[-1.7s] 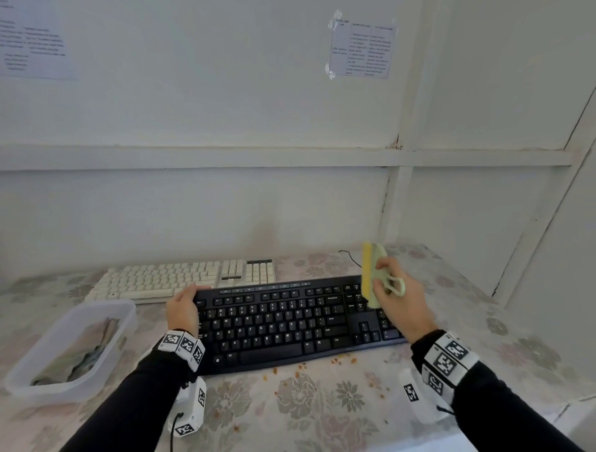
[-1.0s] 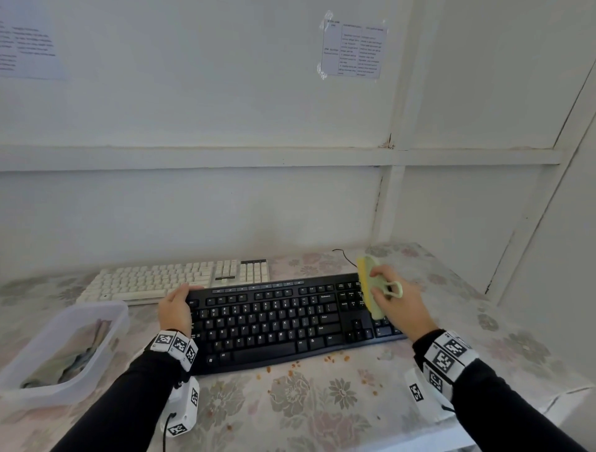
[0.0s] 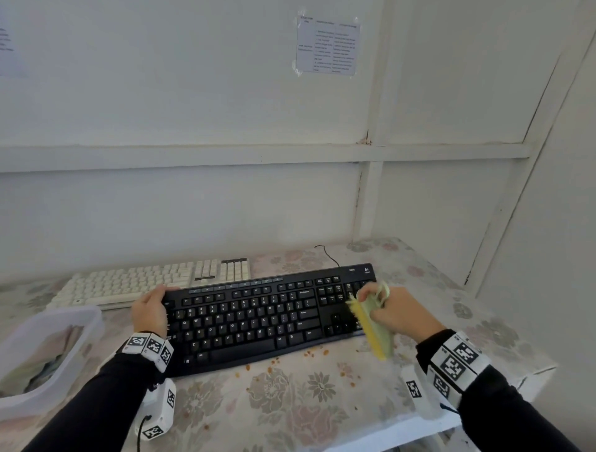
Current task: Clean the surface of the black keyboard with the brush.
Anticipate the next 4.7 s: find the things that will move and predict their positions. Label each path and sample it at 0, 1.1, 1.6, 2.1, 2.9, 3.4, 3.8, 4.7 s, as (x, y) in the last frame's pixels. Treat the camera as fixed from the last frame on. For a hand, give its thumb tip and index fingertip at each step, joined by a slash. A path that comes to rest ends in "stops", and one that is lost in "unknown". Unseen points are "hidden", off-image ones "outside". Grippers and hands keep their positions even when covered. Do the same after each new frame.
green brush with yellow bristles: (372, 322) (372, 323) (370, 315) (374, 302) (389, 326) (388, 314) (317, 276) (281, 319)
right hand: (377, 308)/(358, 301) (378, 309)/(359, 290) (374, 308)/(360, 290) (384, 295)/(368, 274) (391, 301)/(378, 290) (395, 294)/(382, 280) (318, 270)/(317, 244) (282, 302)/(270, 286)

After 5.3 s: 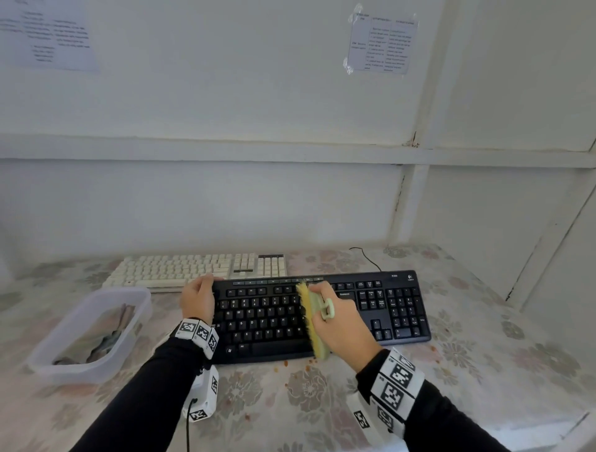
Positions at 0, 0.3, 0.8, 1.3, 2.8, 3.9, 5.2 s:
green brush with yellow bristles: (314, 319) (300, 289) (277, 313) (268, 342) (211, 298) (228, 334) (333, 321)
left hand: (208, 274)/(224, 280) (208, 274)/(223, 280) (208, 275)/(223, 280) (209, 276)/(224, 281) (209, 276)/(220, 285) (210, 281)/(225, 287) (213, 293)/(219, 281)
right hand: (317, 308)/(306, 289) (303, 281)/(297, 258) (278, 296)/(269, 274) (262, 312)/(256, 302) (212, 285)/(210, 265) (236, 332)/(205, 317) (341, 318)/(315, 311)

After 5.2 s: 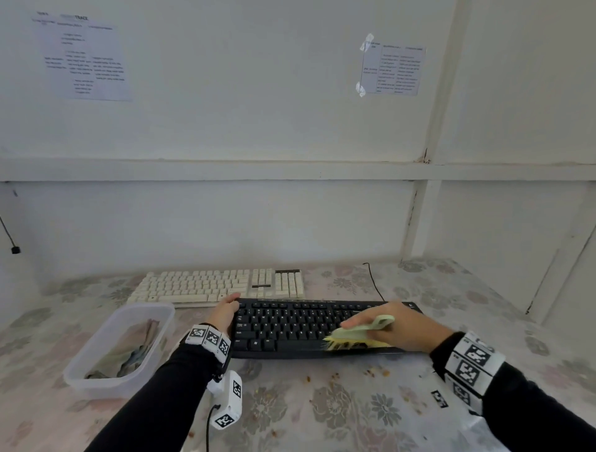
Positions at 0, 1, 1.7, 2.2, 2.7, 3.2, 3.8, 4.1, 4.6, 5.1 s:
green brush with yellow bristles: (358, 336) (372, 332) (445, 317) (278, 306) (352, 320) (358, 290) (305, 305) (391, 300) (284, 278) (290, 287)
left hand: (234, 309)/(240, 296) (234, 308)/(235, 306) (235, 306)/(238, 302) (232, 305)/(239, 310) (233, 306)/(247, 294) stops
right hand: (365, 333)/(340, 325) (382, 330)/(380, 331) (457, 310)/(445, 313) (280, 299)/(278, 296) (362, 314)/(368, 314) (364, 286)/(360, 285) (319, 301)/(315, 305) (405, 293)/(401, 296) (295, 273)/(288, 271) (306, 279)/(297, 280)

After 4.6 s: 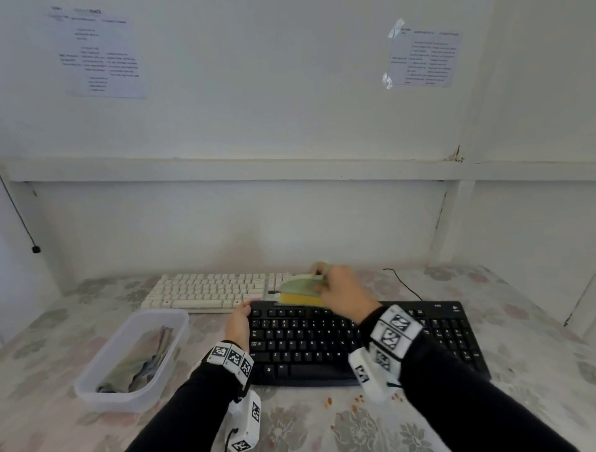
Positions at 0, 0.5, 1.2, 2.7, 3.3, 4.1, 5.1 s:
green brush with yellow bristles: (304, 290) (310, 299) (457, 304) (432, 327) (459, 355) (128, 331) (112, 356)
clear plastic tub: (133, 362) (133, 362) (133, 362) (133, 362) (133, 362) (132, 368) (119, 375)
left hand: (244, 312)/(260, 304) (246, 311)/(260, 306) (248, 320)/(261, 314) (272, 387)/(248, 323) (273, 391)/(258, 342) (108, 386)/(113, 348) (86, 408)/(119, 358)
right hand: (315, 284)/(307, 282) (327, 290)/(317, 290) (465, 303)/(461, 300) (432, 300)/(434, 292) (456, 323)/(458, 312) (121, 302)/(135, 285) (72, 329)/(109, 309)

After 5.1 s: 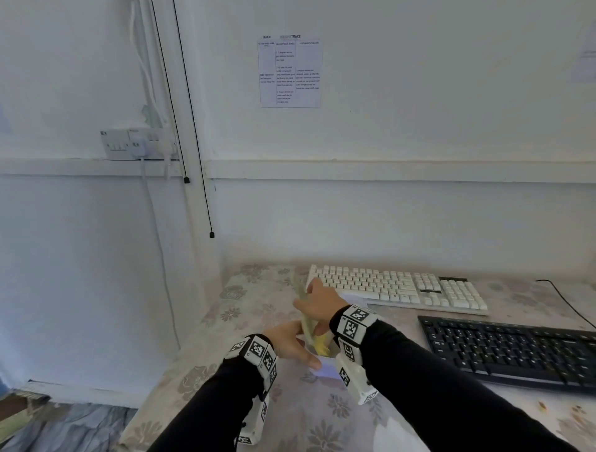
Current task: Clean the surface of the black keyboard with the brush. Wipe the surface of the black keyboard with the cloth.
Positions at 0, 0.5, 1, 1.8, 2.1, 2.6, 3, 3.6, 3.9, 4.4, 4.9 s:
green brush with yellow bristles: (313, 328) (337, 334) stops
grey cloth: (346, 346) (346, 350) (355, 328) (368, 294) (446, 307) (475, 335) (490, 355) (508, 308) (520, 301) (504, 310) (497, 315)
left hand: (323, 367)/(326, 331) (332, 371)/(322, 328) (323, 369)/(324, 328) (326, 369)/(325, 332) (326, 369)/(317, 333) (316, 334)/(293, 323) (423, 317)/(416, 315) (513, 315)/(485, 315) (504, 295)/(497, 296) (504, 298)/(485, 290) (493, 295)/(485, 295)
right hand: (297, 299)/(311, 287) (346, 318)/(353, 329) (327, 337)/(329, 320) (375, 301)/(375, 281) (467, 310)/(459, 291) (489, 343)/(489, 326) (496, 348)/(494, 336) (545, 290)/(532, 289) (553, 285)/(544, 285) (528, 314)/(526, 285) (506, 310)/(497, 301)

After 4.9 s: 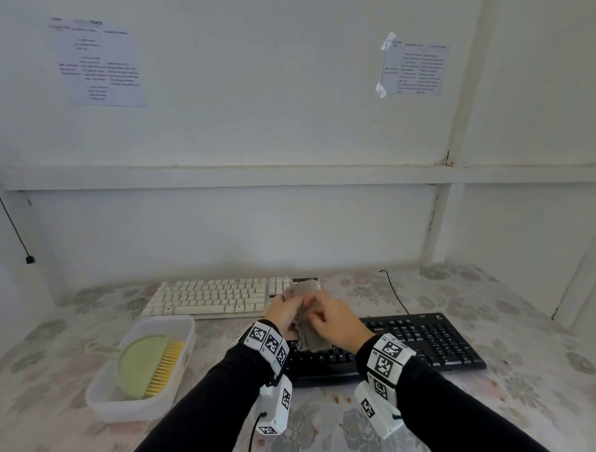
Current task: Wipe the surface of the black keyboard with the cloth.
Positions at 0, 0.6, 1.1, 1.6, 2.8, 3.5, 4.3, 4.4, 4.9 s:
black keyboard: (370, 347) (370, 347) (366, 349) (362, 350) (368, 338) stops
grey cloth: (307, 317) (315, 303) (316, 326) (310, 336) (314, 328) (361, 309) (388, 308) (377, 300) (310, 311)
left hand: (306, 298)/(303, 298) (314, 293)/(316, 288) (260, 321)/(263, 322) (270, 329)/(267, 330) (274, 376)/(285, 290) stops
right hand: (308, 313)/(302, 304) (304, 306)/(317, 301) (330, 336)/(324, 319) (320, 346)/(321, 328) (332, 391)/(330, 348) (377, 315)/(368, 294) (411, 311)/(398, 293) (396, 307)/(384, 286) (325, 312)/(317, 306)

